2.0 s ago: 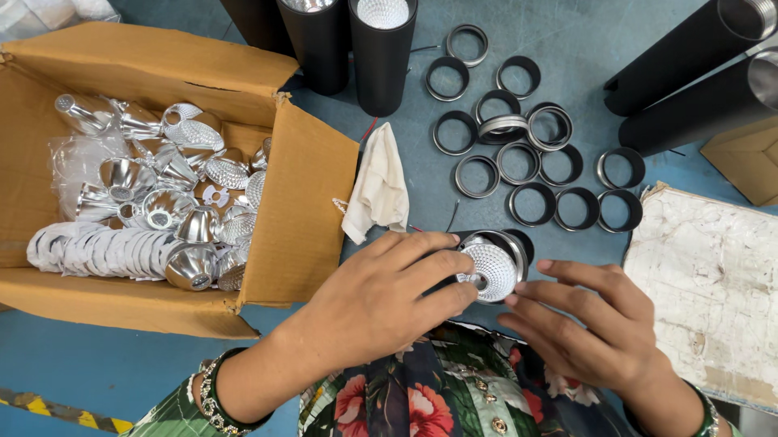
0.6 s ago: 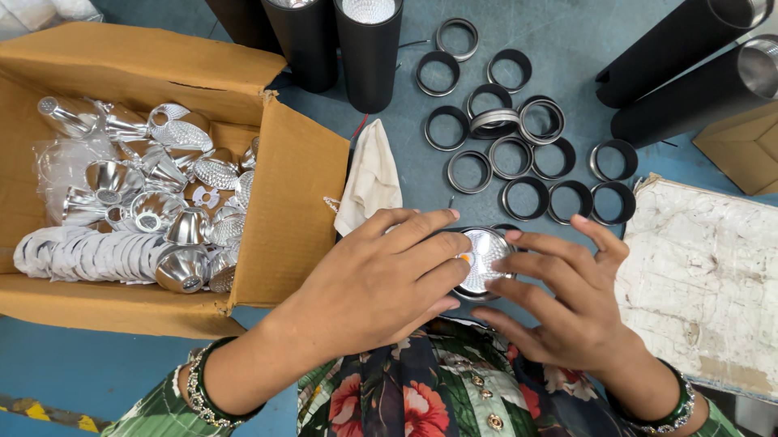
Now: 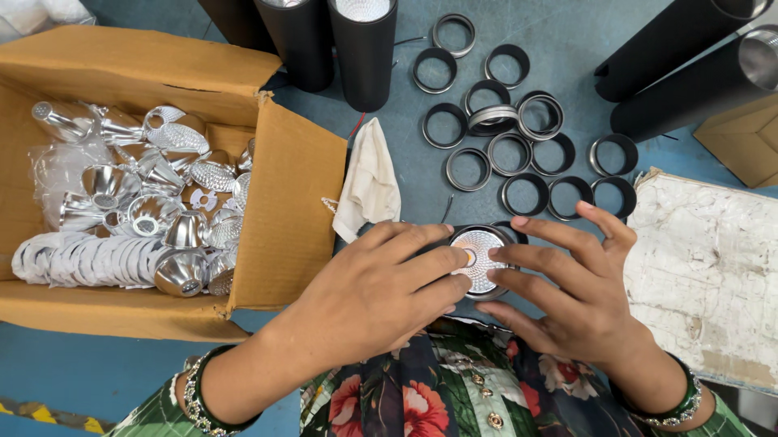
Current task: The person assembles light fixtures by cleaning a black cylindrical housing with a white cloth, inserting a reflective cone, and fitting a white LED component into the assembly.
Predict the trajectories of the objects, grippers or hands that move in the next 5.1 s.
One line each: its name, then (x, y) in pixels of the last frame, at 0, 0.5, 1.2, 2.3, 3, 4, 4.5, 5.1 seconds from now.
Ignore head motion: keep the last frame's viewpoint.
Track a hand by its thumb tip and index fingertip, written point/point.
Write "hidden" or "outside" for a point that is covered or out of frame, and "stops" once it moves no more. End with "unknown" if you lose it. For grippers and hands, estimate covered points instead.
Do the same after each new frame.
black cylindrical lamp housing: (469, 256) (454, 253) (468, 256) (468, 251) (478, 258) (463, 262) stops
black threaded retaining ring: (508, 237) (508, 237) (508, 237) (508, 237) (532, 236) (484, 269) stops
left hand: (435, 311)/(459, 282) (452, 307)/(458, 292) (481, 247)/(479, 228) (430, 251)/(420, 206) (468, 303)/(471, 277) (475, 307)/(472, 223) stops
right hand: (480, 302)/(496, 279) (500, 310)/(503, 300) (479, 301)/(492, 292) (519, 277)/(543, 240) (523, 263)/(544, 213) (484, 306)/(497, 233) (488, 315)/(490, 241) (475, 321)/(508, 220)

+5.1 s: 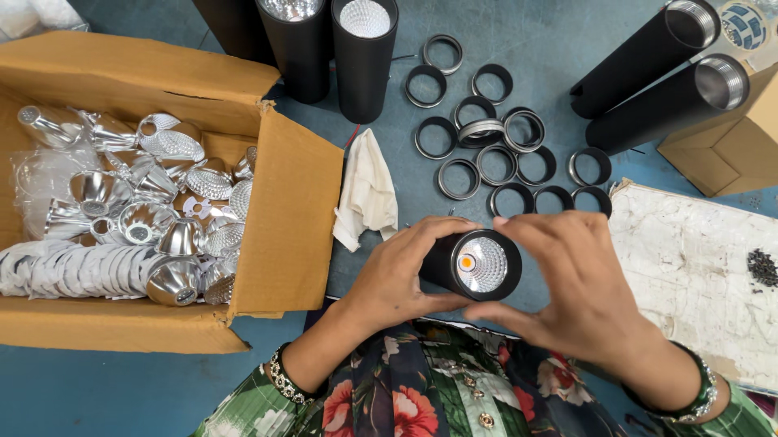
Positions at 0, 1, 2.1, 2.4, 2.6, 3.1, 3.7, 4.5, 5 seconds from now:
left hand: (470, 303)/(468, 222) (471, 305)/(468, 220) (472, 299)/(467, 225) (470, 301)/(467, 221) (473, 302)/(466, 224) (471, 304)/(461, 220) (468, 303)/(457, 218) (466, 305)/(461, 225) (467, 266)/(466, 232)
right hand: (474, 314)/(505, 216) (499, 318)/(486, 247) (516, 327)/(484, 219) (501, 314)/(473, 246) (514, 310)/(468, 258) (512, 313)/(472, 245) (495, 319)/(461, 226) (490, 323)/(470, 227) (482, 319)/(510, 277)

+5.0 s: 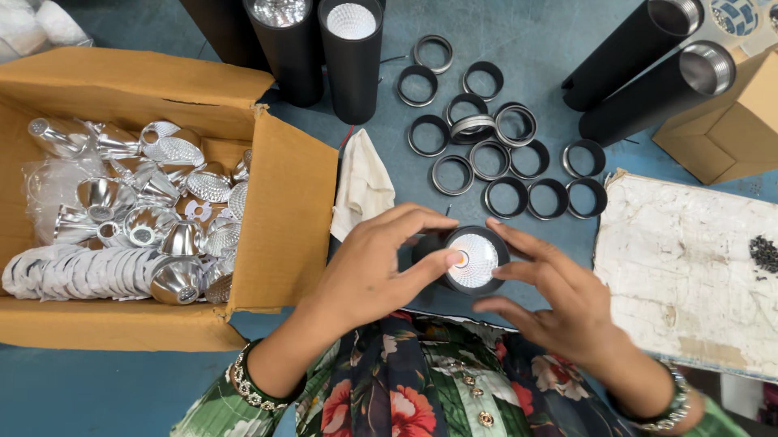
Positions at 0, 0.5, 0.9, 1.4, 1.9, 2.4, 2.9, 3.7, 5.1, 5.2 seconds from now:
black cylindrical lamp housing: (450, 255) (448, 262) (444, 263) (447, 255) (447, 256) (438, 258) (443, 251) (440, 247) (430, 257) (427, 247)
faceted silver reflector cone: (470, 260) (461, 266) (457, 267) (457, 260) (458, 259) (450, 260) (454, 256) (452, 250) (442, 250) (422, 237)
black threaded retaining ring: (474, 260) (465, 266) (462, 268) (460, 260) (462, 259) (454, 262) (458, 256) (457, 250) (445, 250) (424, 239)
left hand: (451, 259)/(451, 226) (450, 247)/(438, 234) (445, 248)/(433, 237) (450, 232)/(429, 231) (446, 235)/(428, 234) (435, 240)/(432, 224) (456, 229)/(431, 226) (447, 225)/(437, 218) (461, 302)/(458, 200) (452, 280)/(442, 189)
right hand: (473, 312)/(497, 269) (472, 300)/(487, 277) (472, 298)/(478, 288) (481, 290)/(468, 290) (480, 289)/(470, 287) (454, 306)/(474, 269) (464, 291)/(473, 274) (455, 286)/(470, 262) (420, 289)/(435, 199) (408, 284)/(412, 204)

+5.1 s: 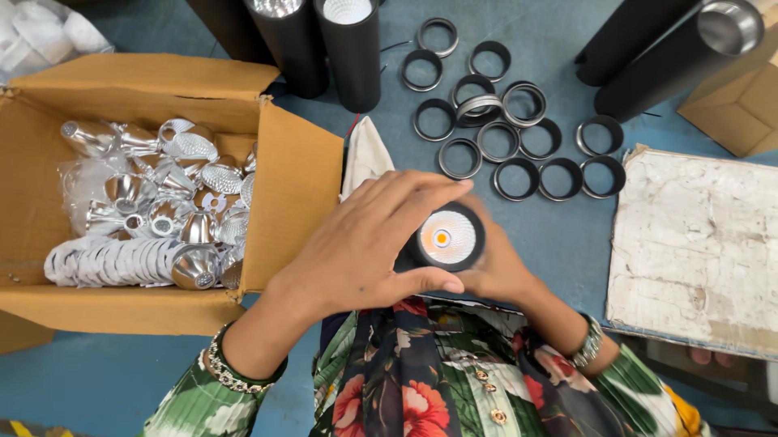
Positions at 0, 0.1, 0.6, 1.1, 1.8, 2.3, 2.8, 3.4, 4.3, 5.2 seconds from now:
black cylindrical lamp housing: (435, 243) (433, 234) (481, 257) (463, 244) (475, 227) (481, 235) (494, 239) (513, 242) (519, 244) (519, 239)
faceted silver reflector cone: (447, 237) (429, 224) (440, 243) (432, 233) (438, 220) (449, 231) (475, 237) (519, 239) (526, 239) (527, 235)
black threaded retaining ring: (450, 237) (431, 226) (438, 242) (432, 233) (432, 220) (438, 230) (475, 237) (519, 241) stops
left hand: (457, 284)/(457, 185) (450, 262)/(442, 175) (455, 271)/(446, 198) (450, 244)/(423, 204) (433, 238)/(425, 192) (432, 256)/(445, 199) (458, 283)/(471, 207) (480, 246)/(500, 240) (506, 255)/(531, 241) (508, 250)/(523, 238)
right hand: (430, 276)/(447, 189) (418, 272)/(424, 194) (466, 298)/(449, 229) (449, 288)/(450, 211) (461, 248)/(474, 189) (466, 261)/(482, 198) (464, 274)/(487, 205) (516, 299)/(505, 196) (494, 291)/(512, 203) (501, 286)/(551, 232)

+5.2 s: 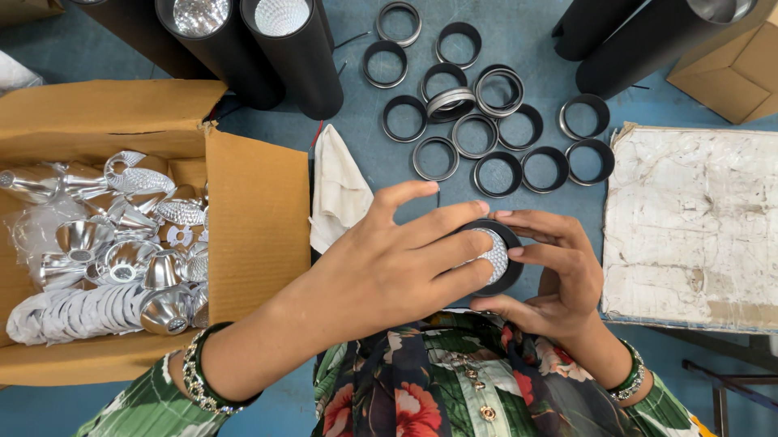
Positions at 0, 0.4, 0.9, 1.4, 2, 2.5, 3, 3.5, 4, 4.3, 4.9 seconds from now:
black cylindrical lamp housing: (484, 256) (483, 255) (480, 254) (476, 255) (474, 256) (470, 257) (461, 253) (458, 254) (456, 259) (473, 256) (486, 257)
faceted silver reflector cone: (489, 256) (489, 255) (488, 254) (482, 256) (481, 255) (477, 257) (473, 254) (467, 251) (472, 260) (481, 256) (494, 258)
black threaded retaining ring: (489, 257) (489, 255) (490, 254) (484, 256) (484, 255) (481, 257) (476, 255) (471, 255) (477, 260) (481, 257) (491, 260)
left hand: (467, 280)/(482, 267) (463, 301)/(477, 271) (458, 281)/(476, 265) (448, 276)/(462, 263) (447, 277)/(457, 266) (444, 280)/(454, 268) (447, 285)/(442, 279) (445, 278)/(439, 277) (464, 317)/(448, 222) (502, 310)/(479, 211) (501, 298)/(483, 206)
right hand: (471, 308)/(515, 247) (469, 305)/(513, 247) (475, 293)/(509, 258) (482, 296)/(507, 265) (485, 289)/(504, 269) (489, 295)/(502, 273) (488, 291)/(492, 278) (480, 289)/(489, 284) (493, 331)/(552, 215) (464, 285)/(505, 214) (474, 280)/(505, 217)

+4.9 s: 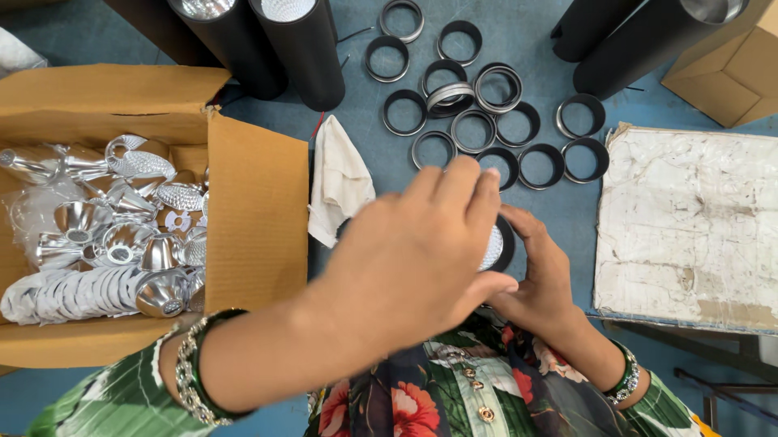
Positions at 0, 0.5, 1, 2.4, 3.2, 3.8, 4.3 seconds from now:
black cylindrical lamp housing: (484, 246) (472, 248) (459, 250) (446, 249) (470, 231) stops
faceted silver reflector cone: (491, 248) (474, 248) (457, 248) (449, 247) (477, 228) stops
black threaded retaining ring: (489, 246) (473, 248) (458, 249) (450, 247) (479, 229) stops
left hand: (497, 285)/(482, 194) (454, 273)/(480, 242) (423, 281)/(434, 242) (415, 269)/(431, 246) (452, 253)/(449, 250) (452, 255)/(451, 248) (465, 228)/(457, 184)
right hand: (471, 273)/(503, 209) (462, 276)/(489, 218) (440, 278)/(465, 208) (442, 285)/(452, 208) (452, 270)/(475, 224) (454, 272)/(475, 225) (472, 286)/(522, 192)

